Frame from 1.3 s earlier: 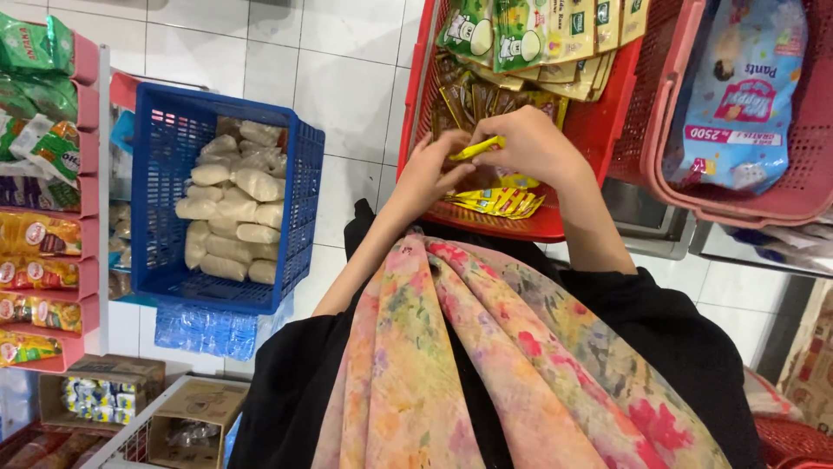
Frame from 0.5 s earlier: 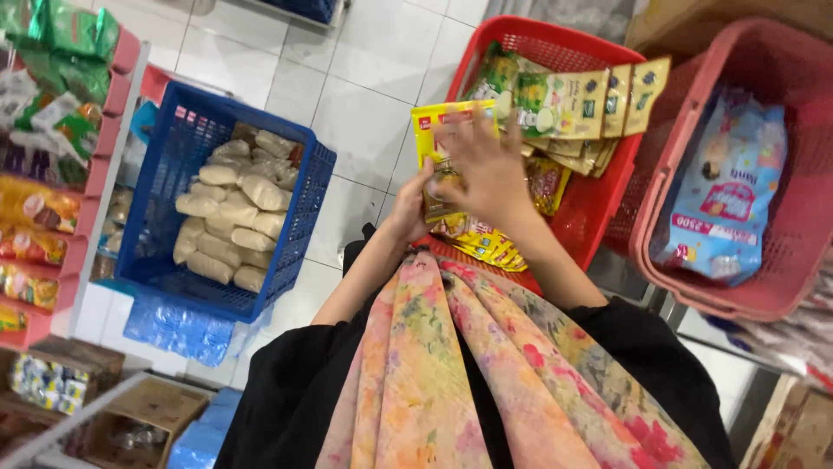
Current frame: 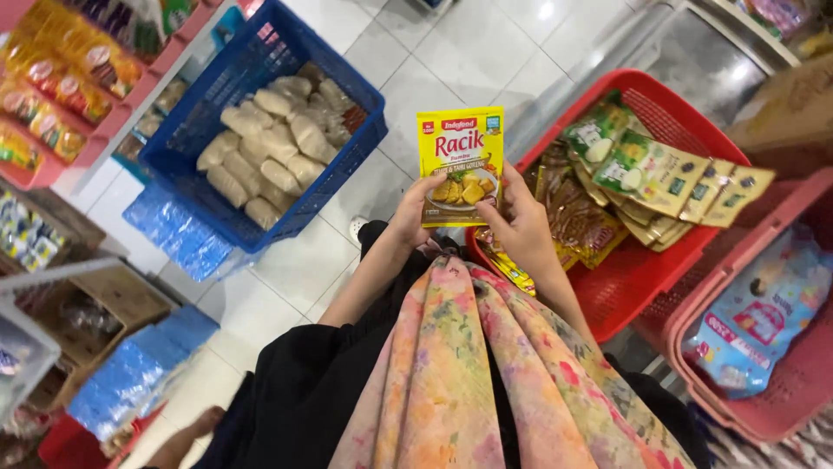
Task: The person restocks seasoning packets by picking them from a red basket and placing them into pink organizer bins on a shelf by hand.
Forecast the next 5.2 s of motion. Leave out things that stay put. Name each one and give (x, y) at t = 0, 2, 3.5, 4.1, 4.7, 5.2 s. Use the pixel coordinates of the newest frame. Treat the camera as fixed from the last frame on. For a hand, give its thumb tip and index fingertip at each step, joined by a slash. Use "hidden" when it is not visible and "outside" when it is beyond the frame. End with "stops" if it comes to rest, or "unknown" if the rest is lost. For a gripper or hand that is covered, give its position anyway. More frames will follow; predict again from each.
yellow Racik seasoning packet: (461, 167) outside hidden hidden hidden hidden
yellow Racik seasoning packet: hidden hidden hidden (510, 186) (530, 179) (497, 149)
left hand: (441, 174)/(461, 168) outside (470, 236)/(483, 225) (492, 208)/(492, 197) (521, 192)/(545, 157) (475, 168)/(497, 163)
right hand: (484, 203)/(497, 159) outside (547, 233)/(553, 221) (512, 203)/(512, 192) (531, 190)/(529, 188) (450, 198)/(458, 155)

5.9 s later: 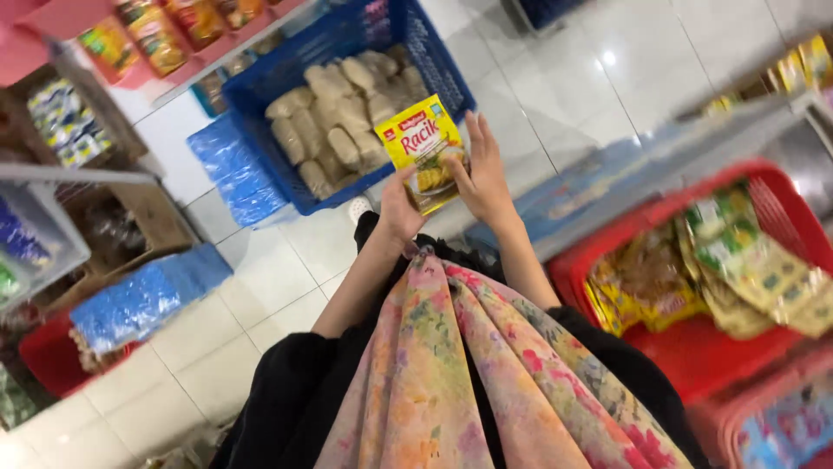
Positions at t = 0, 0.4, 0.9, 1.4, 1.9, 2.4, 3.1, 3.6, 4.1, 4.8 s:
yellow Racik seasoning packet: (424, 154) (279, 170) outside outside outside (23, 3) stops
yellow and brown Racik packet: hidden hidden hidden hidden hidden hidden hidden hidden (620, 253) (619, 235)
left hand: (409, 167)/(431, 153) (274, 193)/(256, 165) outside outside (26, 8)/outside (52, 71)/(2, 24) (590, 239)/(611, 225) (639, 270)/(639, 257) (607, 267)/(600, 250) (573, 192)/(638, 205)
right hand: (447, 162)/(466, 119) (308, 184)/(296, 155) (70, 16)/outside outside outside (184, 103)/(158, 68) (651, 233)/(658, 217) (644, 268)/(650, 260) (637, 264)/(636, 260) (580, 289)/(590, 276)

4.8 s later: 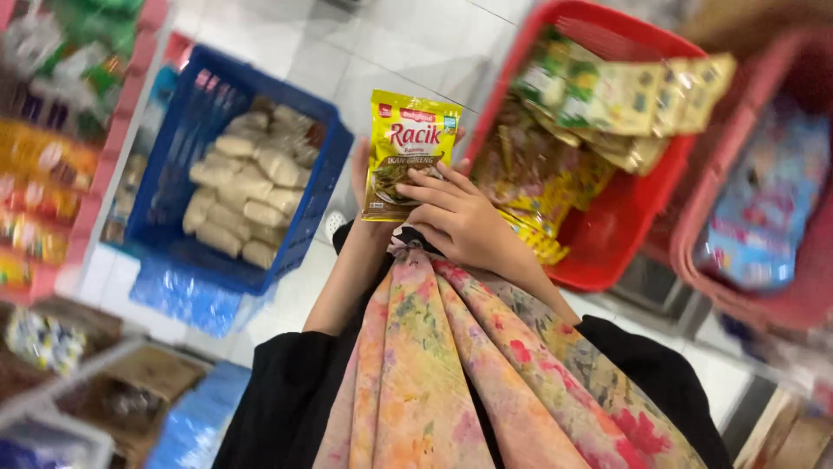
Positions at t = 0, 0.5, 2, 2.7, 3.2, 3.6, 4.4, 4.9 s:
yellow and brown Racik packet: (410, 156) (273, 241) outside outside outside outside hidden hidden
left hand: (359, 137)/(428, 115) (251, 243)/(278, 217) outside outside outside (163, 235)/(156, 217) (533, 115)/(544, 95) (566, 123)/(574, 110)
right hand: (413, 224)/(408, 208) (248, 237)/(226, 185) unknown

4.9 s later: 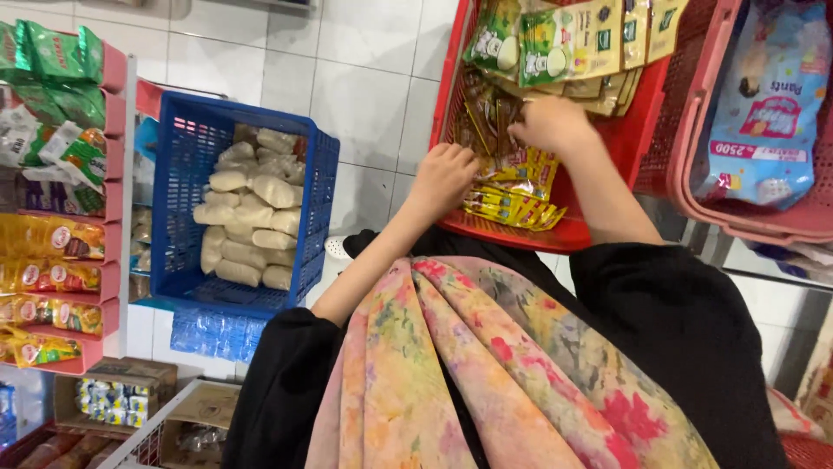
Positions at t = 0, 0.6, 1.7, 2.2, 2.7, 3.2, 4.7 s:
yellow and brown Racik packet: hidden (479, 137) (239, 255) (162, 280) outside outside hidden
left hand: (470, 176)/(476, 164) (464, 164)/(471, 153) (224, 287)/(230, 260) (164, 304)/(167, 287) outside outside (235, 292)/(233, 273)
right hand: (512, 129)/(530, 122) (494, 134)/(504, 131) (219, 299)/(176, 256) (175, 291)/(167, 272) outside outside (296, 300)/(279, 272)

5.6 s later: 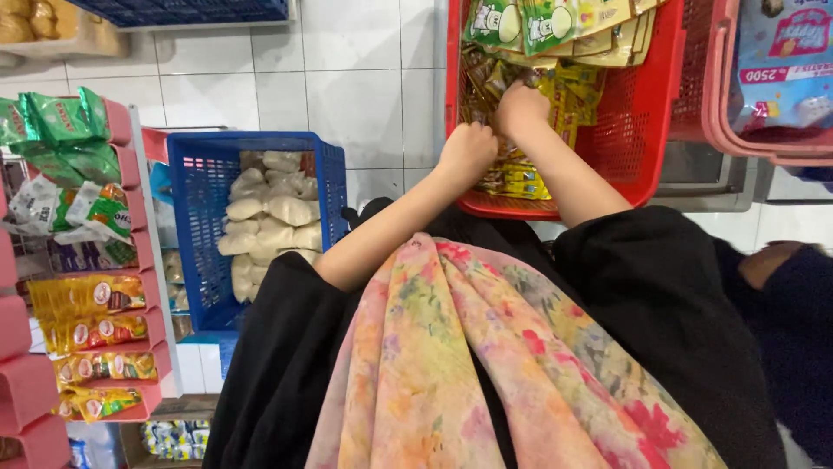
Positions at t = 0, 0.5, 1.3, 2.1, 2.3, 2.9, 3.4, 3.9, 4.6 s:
yellow and brown Racik packet: hidden (497, 97) (264, 177) (88, 385) outside outside outside outside hidden
left hand: (485, 151)/(483, 152) (504, 148)/(508, 139) (256, 176)/(303, 152) (126, 369)/(123, 351) (19, 403)/outside unknown
right hand: (498, 112)/(522, 88) (509, 95)/(519, 91) (274, 168)/(263, 102) (132, 341)/(137, 335) (3, 357)/(7, 347) outside outside (160, 318)/(145, 307) (399, 283)/(396, 276)

